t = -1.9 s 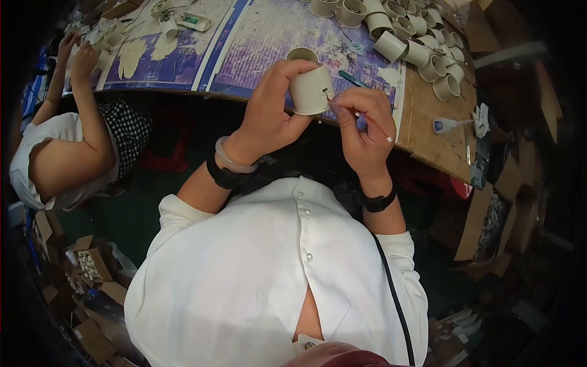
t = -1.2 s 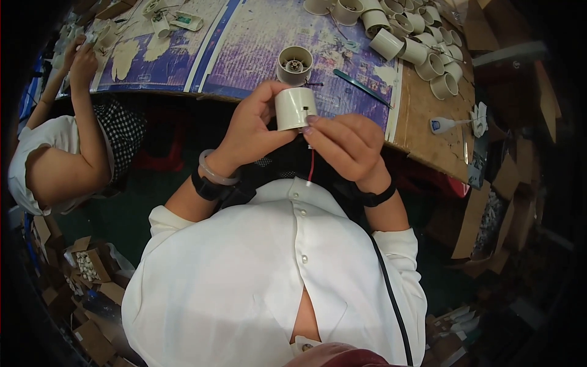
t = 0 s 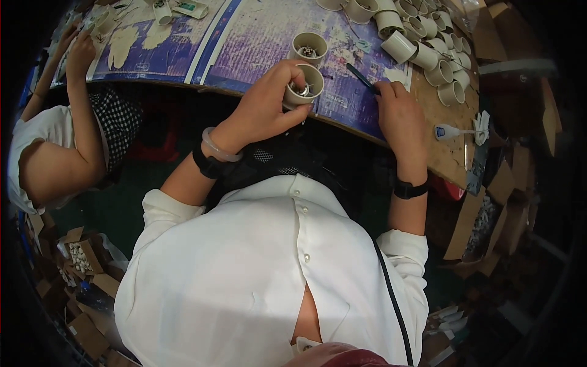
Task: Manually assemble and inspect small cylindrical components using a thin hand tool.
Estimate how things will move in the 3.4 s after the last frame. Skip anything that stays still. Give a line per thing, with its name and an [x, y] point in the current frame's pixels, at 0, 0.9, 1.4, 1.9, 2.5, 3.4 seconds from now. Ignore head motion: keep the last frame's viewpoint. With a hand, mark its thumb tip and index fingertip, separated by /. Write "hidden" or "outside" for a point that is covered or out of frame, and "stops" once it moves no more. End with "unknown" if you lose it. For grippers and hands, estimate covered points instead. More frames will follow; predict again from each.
dark teal tweezers: [369, 83] [372, 91] [354, 87] [351, 86] stops
left hand: [306, 108]/[300, 84] [309, 104]/[311, 65] stops
right hand: [378, 97]/[380, 87] [355, 92]/[360, 84] [336, 93]/[340, 86] [334, 93]/[338, 86] [333, 91]/[337, 84] [329, 87]/[333, 84]

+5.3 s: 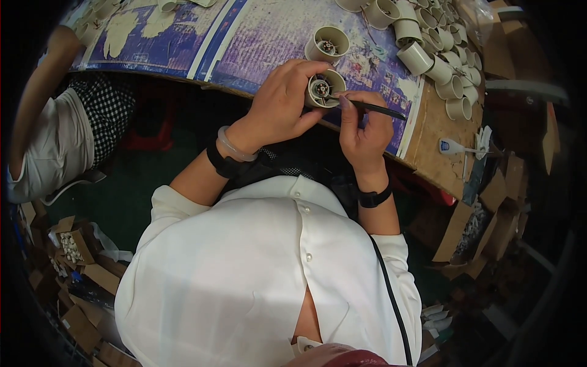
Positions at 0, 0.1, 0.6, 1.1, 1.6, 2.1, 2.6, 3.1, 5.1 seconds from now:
cream cylindrical housing with wire: hidden [325, 89] [326, 90] [326, 89] [325, 89] [325, 90] [326, 90] [311, 91] [299, 59]
cream cylindrical housing with wire: [415, 59] [415, 59] [415, 59] [415, 59] [415, 59] [415, 59] [415, 59] [415, 59] [348, 68]
dark teal tweezers: [369, 106] [368, 106] [368, 107] [368, 108] [369, 109] [366, 106] [368, 108] [427, 104] hidden

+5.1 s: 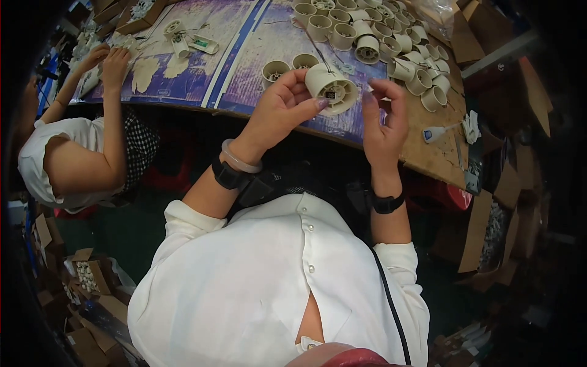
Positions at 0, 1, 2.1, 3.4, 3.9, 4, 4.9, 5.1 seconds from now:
cream cylindrical housing with wire: [330, 89] [325, 88] [312, 102] [328, 115] [326, 110] [325, 110] [333, 114] [335, 117]
left hand: [321, 102]/[320, 74] [322, 100]/[322, 65] [325, 114]/[329, 88] [324, 121]/[330, 97] [320, 128]/[324, 91] [319, 127]/[325, 90] [340, 127]/[337, 97] [336, 132]/[339, 95]
right hand: [365, 96]/[370, 78] [337, 111]/[336, 105] [333, 118]/[338, 112] [343, 116]/[346, 110] [340, 129]/[342, 128] [339, 130]/[340, 130] [390, 115]/[394, 101] [389, 117]/[390, 106]

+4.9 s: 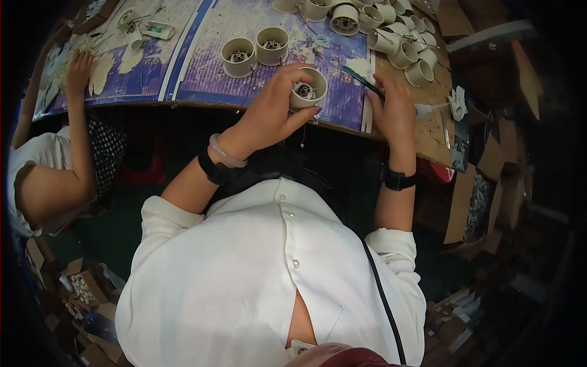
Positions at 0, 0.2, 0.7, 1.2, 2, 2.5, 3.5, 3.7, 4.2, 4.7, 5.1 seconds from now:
dark teal tweezers: [365, 83] [361, 81] [369, 94] [369, 95] [358, 94] [354, 99] [357, 99] [347, 97] [342, 92] [346, 91] [349, 93]
left hand: [314, 107]/[310, 75] [310, 112]/[312, 72] [308, 111]/[314, 71] [308, 113]/[312, 75] [303, 110]/[300, 70] stops
right hand: [372, 90]/[376, 75] [370, 92]/[371, 80] [356, 95]/[357, 89] [350, 97]/[352, 93] [343, 96]/[347, 94] [339, 101]/[342, 98] [330, 99]/[336, 90] [321, 100]/[325, 92] [316, 96]/[320, 89] [319, 95]/[322, 89] [323, 95]/[325, 90]

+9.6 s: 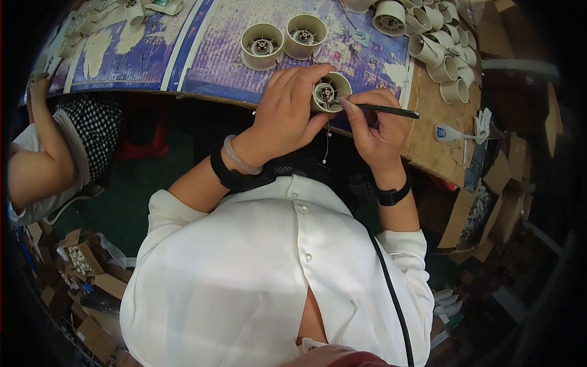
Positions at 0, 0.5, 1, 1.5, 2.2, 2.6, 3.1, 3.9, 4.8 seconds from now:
cream cylindrical housing with wire: [330, 94] [330, 91] [302, 78] [288, 65] stops
cream cylindrical housing with wire: [358, 4] [358, 4] [358, 4] [357, 6] [364, 107] [360, 108] [370, 113] [366, 118] [358, 114]
dark teal tweezers: [377, 108] [386, 103] [419, 75] outside [422, 72] [405, 93] stops
left hand: [327, 113]/[331, 69] [328, 111]/[329, 66] [305, 96]/[301, 56] [298, 83]/[289, 43] [368, 123]/[366, 73] [341, 83]/[369, 77] [348, 95]/[364, 68] [353, 127]/[360, 81] [349, 116]/[346, 77]
right hand: [343, 102]/[349, 98] [358, 98]/[361, 94] [400, 77]/[400, 67] [362, 8]/[371, 9] [411, 94]/[414, 82] [412, 120]/[426, 113] [364, 123]/[373, 118] [383, 106]/[382, 103] [376, 95]/[382, 96]

